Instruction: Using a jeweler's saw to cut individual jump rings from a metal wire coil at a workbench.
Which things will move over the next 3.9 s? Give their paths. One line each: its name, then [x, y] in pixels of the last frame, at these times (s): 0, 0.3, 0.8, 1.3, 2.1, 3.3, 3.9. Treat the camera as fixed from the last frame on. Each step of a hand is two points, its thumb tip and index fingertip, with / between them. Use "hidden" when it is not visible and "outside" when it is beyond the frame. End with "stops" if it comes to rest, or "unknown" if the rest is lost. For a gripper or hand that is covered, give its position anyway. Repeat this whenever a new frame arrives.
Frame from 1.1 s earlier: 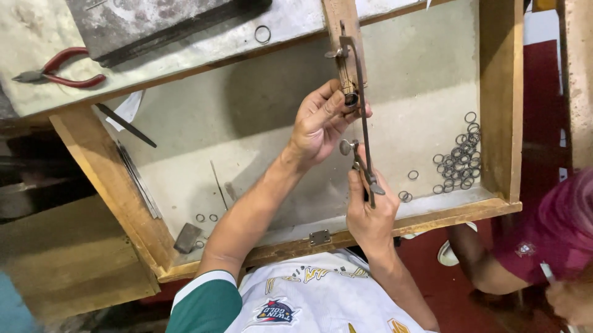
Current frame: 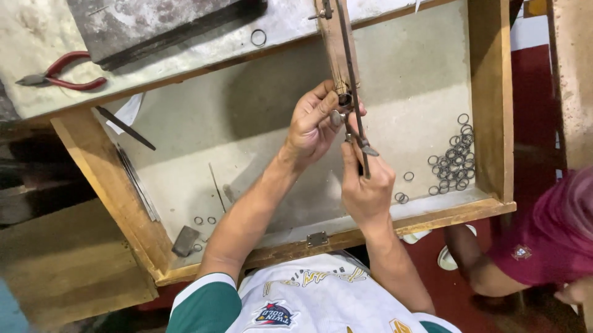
jeweler's saw: [355, 93] [355, 111] [355, 100] [357, 127] [359, 124] [359, 160] [373, 181]
small metal wire coil: [344, 99] [342, 100] [344, 99] [342, 100] [344, 100] [347, 158] [331, 185]
left hand: [334, 93]/[345, 92] [334, 94]/[343, 93] [333, 95]/[343, 93] [333, 93]/[343, 91] [334, 94]/[342, 91] [335, 155]/[346, 153] [321, 187]/[328, 187]
right hand: [343, 139]/[341, 128] [347, 153]/[345, 142] [345, 148]/[343, 136] [351, 170]/[348, 156] [352, 169]/[352, 148] [347, 203]/[354, 180] [338, 222]/[347, 202]

